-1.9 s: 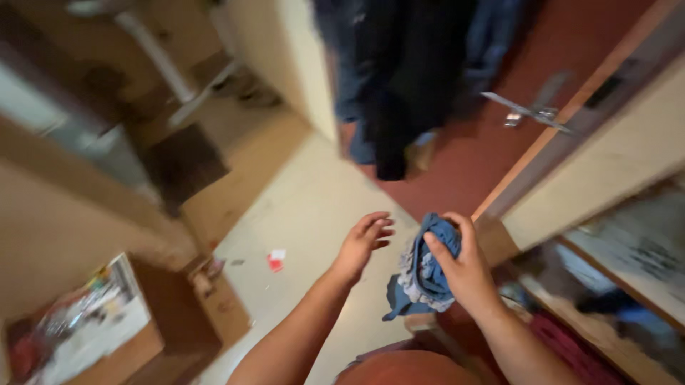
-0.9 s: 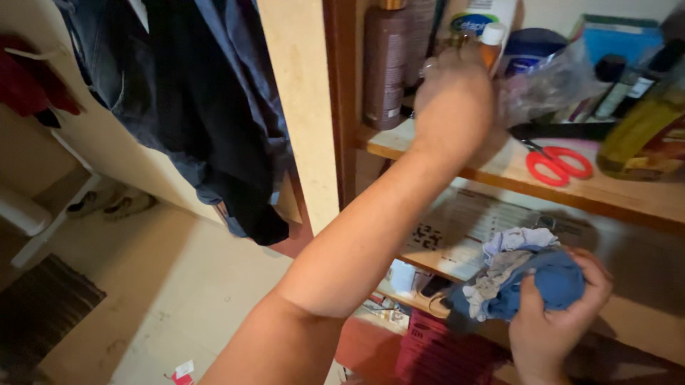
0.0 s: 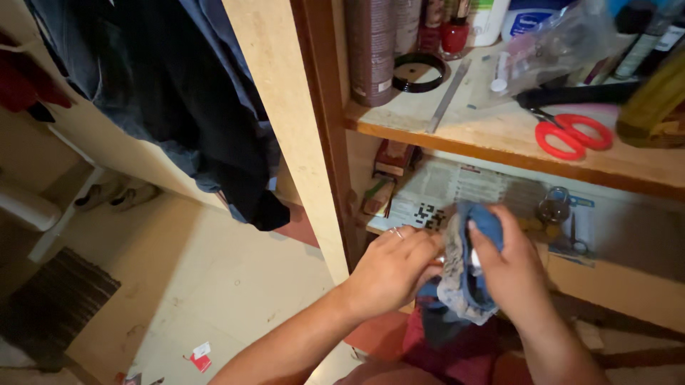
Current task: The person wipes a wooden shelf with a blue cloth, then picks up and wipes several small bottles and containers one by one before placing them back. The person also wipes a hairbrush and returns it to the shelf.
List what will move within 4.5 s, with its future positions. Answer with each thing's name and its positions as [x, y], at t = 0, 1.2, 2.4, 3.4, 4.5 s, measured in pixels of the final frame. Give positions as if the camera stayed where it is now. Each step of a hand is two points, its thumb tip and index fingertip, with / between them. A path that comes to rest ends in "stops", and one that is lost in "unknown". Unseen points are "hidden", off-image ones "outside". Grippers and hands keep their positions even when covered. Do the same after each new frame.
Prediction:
blue cloth: [466, 267] [457, 263] [501, 224] [461, 294] [530, 282]
orange antiseptic bottle with white cap: [443, 260] [408, 233] [424, 238] [454, 266] [462, 277]
left hand: [441, 274]/[442, 242] [400, 221]/[403, 209] [417, 222]/[430, 214] [442, 227]/[464, 245] [433, 240]/[476, 270]
right hand: [474, 225]/[477, 210] [472, 249]/[473, 225] [520, 221]/[534, 205] [495, 246]/[480, 225] [613, 260]/[578, 220]

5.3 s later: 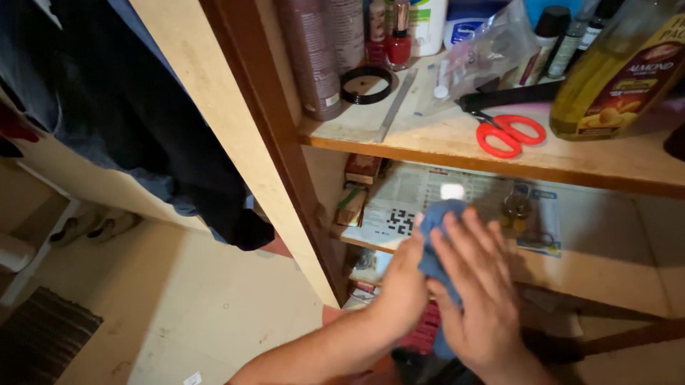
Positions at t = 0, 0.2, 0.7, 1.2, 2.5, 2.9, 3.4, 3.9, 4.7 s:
blue cloth: [441, 251] [435, 298] [458, 299] [469, 312] [504, 343] [494, 347] [489, 325] [497, 315] [519, 356]
orange antiseptic bottle with white cap: [446, 219] [445, 231] [451, 232] [427, 244] [488, 299] [472, 294] [474, 282] [466, 254] [521, 249]
left hand: [416, 222]/[458, 243] [403, 209]/[454, 222] [426, 224]/[470, 237] [403, 221]/[448, 232] [487, 326]/[495, 293] [472, 308]/[476, 266] [472, 296]/[470, 257] [429, 229]/[479, 256] [496, 291]/[482, 216]
right hand: [435, 281]/[438, 239] [441, 310]/[427, 301] [449, 292]/[456, 286] [468, 286]/[487, 276] [531, 256]/[523, 247] [506, 270]/[491, 263] [528, 252]/[499, 258] [525, 247]/[512, 233] [533, 302]/[525, 250]

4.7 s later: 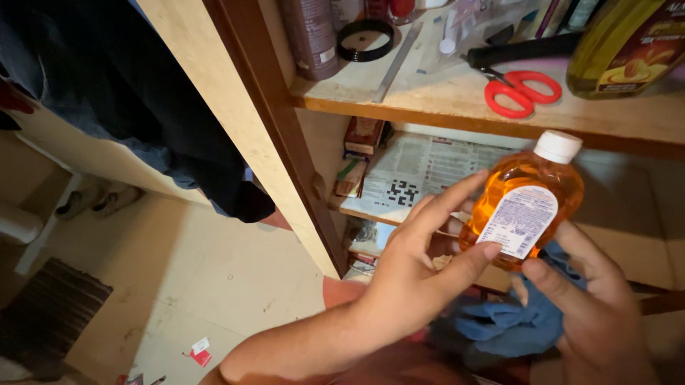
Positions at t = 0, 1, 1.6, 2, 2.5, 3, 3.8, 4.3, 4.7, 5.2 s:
blue cloth: [514, 319] [514, 321] [470, 285] [440, 247] [434, 223] [429, 222] [480, 216] [493, 225] [512, 234] [483, 244]
orange antiseptic bottle with white cap: [524, 205] [529, 209] [430, 203] [436, 159] hidden hidden [402, 127] stops
clear plastic bag: [487, 24] [487, 24] [487, 24] [487, 24] [487, 24] [487, 24] [487, 24] [487, 24] outside outside
left hand: [494, 254]/[484, 174] [491, 257]/[484, 181] [440, 214]/[421, 204] [423, 182]/[423, 174] [404, 188]/[404, 180] [405, 187]/[403, 180] [479, 205]/[473, 196] [470, 211]/[474, 178] [537, 28]/outside outside
right hand: [532, 266]/[526, 213] [533, 263]/[531, 215] [441, 241]/[456, 202] [439, 183]/[452, 167] [410, 126]/[421, 113] [422, 126]/[434, 113] [509, 212]/[523, 179] [544, 216]/[531, 213] [580, 215]/[551, 209] [577, 222]/[555, 208]

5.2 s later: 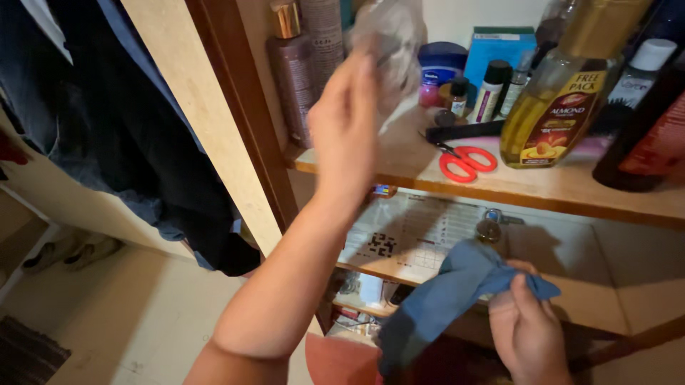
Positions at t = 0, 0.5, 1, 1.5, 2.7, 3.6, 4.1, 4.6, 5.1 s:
blue cloth: [449, 294] [487, 303] [384, 262] [432, 283] [449, 294] stops
clear plastic bag: [387, 53] [377, 244] [379, 245] [381, 245] [444, 225] [445, 220] [448, 212] stops
left hand: [366, 71]/[368, 47] [329, 243]/[363, 219] [369, 268]/[405, 261] [358, 231]/[382, 216] [442, 194]/[444, 189] [452, 232]/[457, 222] [447, 167]/[453, 144] [421, 173]/[424, 150] [370, 164]/[366, 136]
right hand: [524, 273]/[507, 261] [477, 292]/[497, 279] [382, 287]/[377, 257] [457, 245]/[459, 231] [450, 273]/[452, 270] [459, 270]/[458, 269] [458, 264]/[453, 264] stops

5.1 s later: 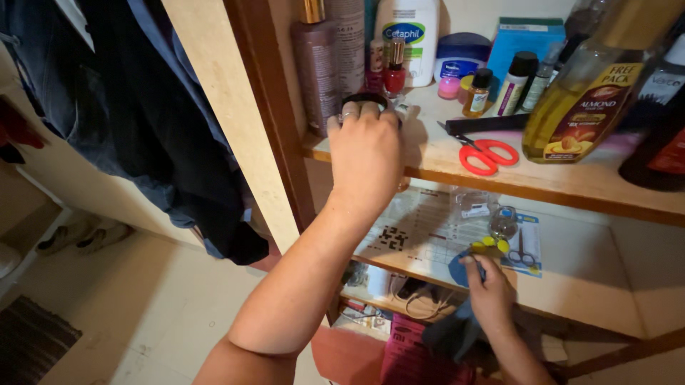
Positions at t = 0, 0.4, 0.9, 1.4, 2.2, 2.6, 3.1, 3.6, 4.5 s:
blue cloth: [460, 294] [466, 299] [426, 294] [469, 266] [455, 298] [487, 307] stops
small white bottle with black cap: [401, 110] [413, 165] [426, 243] [454, 262] [438, 266] [457, 263] [443, 249] [452, 247] [455, 255]
left hand: [390, 157]/[388, 128] [395, 158]/[394, 141] [432, 254]/[433, 241] [450, 264]/[468, 246] [445, 277]/[446, 247] [445, 254]/[468, 247] [427, 226]/[459, 236] [438, 228]/[462, 239] [436, 229]/[474, 247]
right hand: [468, 260]/[464, 260] [478, 256]/[476, 255] [425, 268]/[454, 227] [472, 255]/[493, 231] [467, 284]/[463, 263] [496, 276]/[513, 254] [498, 279]/[513, 258] [508, 274]/[522, 257] [503, 277]/[515, 258]

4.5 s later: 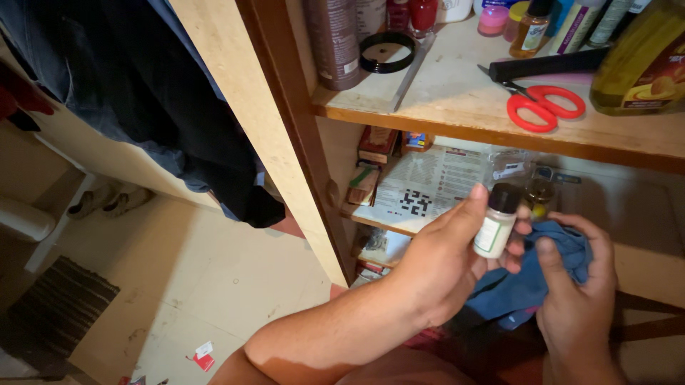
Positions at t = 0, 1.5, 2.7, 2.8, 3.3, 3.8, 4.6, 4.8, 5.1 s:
blue cloth: [524, 278] [455, 274] [493, 270] [490, 275] [502, 270] [508, 258] [480, 289] [489, 285] [500, 271]
small white bottle with black cap: [497, 221] [437, 239] hidden hidden [415, 180] stops
small amber bottle with black cap: [531, 30] [531, 30] [531, 30] [531, 30] outside [460, 213] [482, 245] [487, 242] [486, 235]
left hand: [472, 190]/[517, 211] [428, 205]/[445, 235] [533, 136]/[534, 114] [532, 69]/[538, 35] [549, 1]/outside [477, 229]/[458, 189] [497, 263]/[487, 237] [494, 262]/[492, 230] [488, 251]/[493, 222]
right hand: [544, 243]/[561, 222] [472, 265]/[456, 232] [493, 247]/[495, 223] [494, 248]/[498, 227] [502, 247]/[506, 222] [555, 222]/[543, 203] [515, 244]/[505, 225] [527, 244]/[516, 226] [550, 222]/[538, 204]

